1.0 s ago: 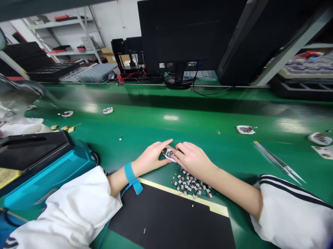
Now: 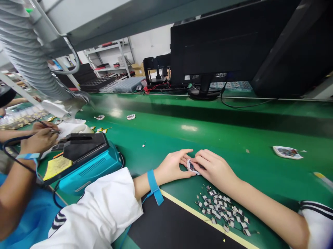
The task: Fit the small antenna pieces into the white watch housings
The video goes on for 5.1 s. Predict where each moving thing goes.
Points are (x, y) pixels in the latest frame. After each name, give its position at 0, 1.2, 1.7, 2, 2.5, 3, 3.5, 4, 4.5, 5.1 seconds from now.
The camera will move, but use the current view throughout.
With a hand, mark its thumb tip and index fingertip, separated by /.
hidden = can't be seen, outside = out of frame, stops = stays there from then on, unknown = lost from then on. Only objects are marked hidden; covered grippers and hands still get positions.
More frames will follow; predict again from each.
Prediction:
white watch housing: (193, 167) (192, 164) (193, 164) (193, 165) (191, 165) (191, 165) (174, 128) (161, 118) stops
left hand: (197, 177)/(195, 152) (198, 173)/(194, 153) (198, 174)/(193, 154) (196, 173)/(192, 154) (196, 173)/(193, 155) (197, 173)/(192, 155) (181, 134)/(178, 125) (153, 144)/(148, 145) (142, 150)/(143, 150) unknown
right hand: (194, 162)/(195, 165) (196, 159)/(195, 161) (196, 160)/(197, 163) (194, 160)/(197, 163) (196, 163)/(192, 159) (191, 160)/(193, 160) (245, 142)/(236, 139) (229, 152)/(220, 146) (233, 155)/(224, 152) (272, 222)/(283, 214)

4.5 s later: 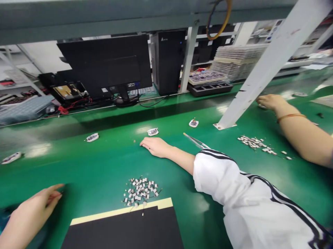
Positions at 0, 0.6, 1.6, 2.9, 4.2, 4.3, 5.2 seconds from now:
white watch housing: (152, 131) (152, 131) (152, 131) (125, 163) (123, 167) (115, 168) (117, 168)
black pry tool: hidden (129, 176) (135, 182) hidden hidden hidden hidden
small antenna piece: hidden hidden hidden hidden (106, 178) (109, 171) hidden
left hand: (57, 192)/(63, 189) (91, 198)/(75, 158) unknown
right hand: (144, 146)/(141, 146) (109, 193)/(103, 186) (110, 189)/(108, 189) (124, 168)/(127, 159) (127, 169)/(123, 160) (124, 172)/(120, 162) (118, 175)/(117, 165)

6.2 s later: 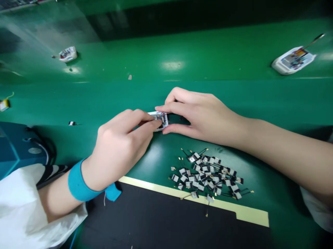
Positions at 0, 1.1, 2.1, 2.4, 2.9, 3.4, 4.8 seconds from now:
black pry tool: hidden hidden (190, 102) (195, 111) (172, 116) (167, 120) (166, 120)
left hand: (154, 129)/(162, 123) (157, 129)/(161, 125) (158, 129)/(161, 127) (156, 128)/(159, 128) (155, 127)/(159, 128) (155, 128)/(155, 131) (154, 127)/(161, 128)
right hand: (163, 131)/(157, 111) (163, 133)/(161, 112) (185, 106)/(173, 105) (190, 115)/(181, 112) (171, 120)/(166, 118) (165, 125)/(169, 129) (159, 126)/(181, 131)

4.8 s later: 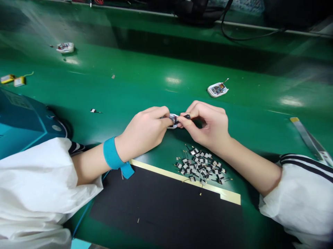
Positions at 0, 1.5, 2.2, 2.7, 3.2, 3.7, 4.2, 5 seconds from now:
black pry tool: (184, 118) (202, 112) (202, 113) (194, 114) (196, 113) (196, 113) (197, 117) (188, 115)
right hand: (177, 121)/(193, 127) (198, 112)/(210, 119) (191, 115)/(207, 111) (188, 114)/(195, 121) (193, 113)/(201, 116) (191, 112)/(194, 119) (211, 132)/(204, 123) (181, 118)/(189, 121)

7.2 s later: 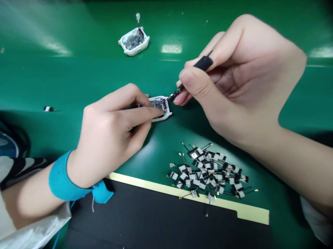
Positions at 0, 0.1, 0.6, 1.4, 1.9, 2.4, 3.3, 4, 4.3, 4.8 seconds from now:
black pry tool: (191, 76) (191, 76) (190, 79) (178, 94) (181, 88) (180, 81) (172, 98) (171, 104) (197, 75) (192, 85)
left hand: (154, 115)/(166, 114) (153, 113)/(167, 112) (153, 117)/(164, 114) (152, 115)/(163, 116) (152, 114)/(166, 112) (157, 113)/(168, 109) (151, 113)/(161, 115) (150, 112)/(154, 121) (149, 114)/(161, 116) (151, 114)/(162, 115)
right hand: (192, 67)/(215, 80) (189, 68)/(209, 75) (188, 74)/(201, 74) (165, 98)/(188, 112) (179, 84)/(191, 78) (169, 77)/(196, 81) (164, 99)/(188, 103) (160, 106)/(185, 116) (188, 82)/(211, 86) (183, 92)/(210, 98)

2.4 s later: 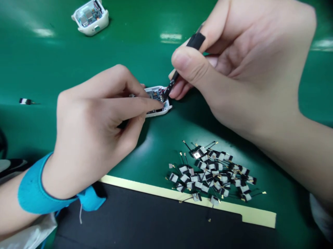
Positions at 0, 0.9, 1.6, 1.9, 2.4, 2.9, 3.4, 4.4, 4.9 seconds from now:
black pry tool: (185, 61) (173, 85) (171, 94) hidden hidden hidden hidden (194, 71) hidden
left hand: (153, 106)/(167, 101) (146, 106)/(158, 109) (145, 104)/(151, 116) (144, 107)/(158, 109) (146, 107)/(160, 108) (148, 107)/(160, 106) (147, 107)/(160, 106) (147, 105)/(157, 103) (148, 104)/(155, 107)

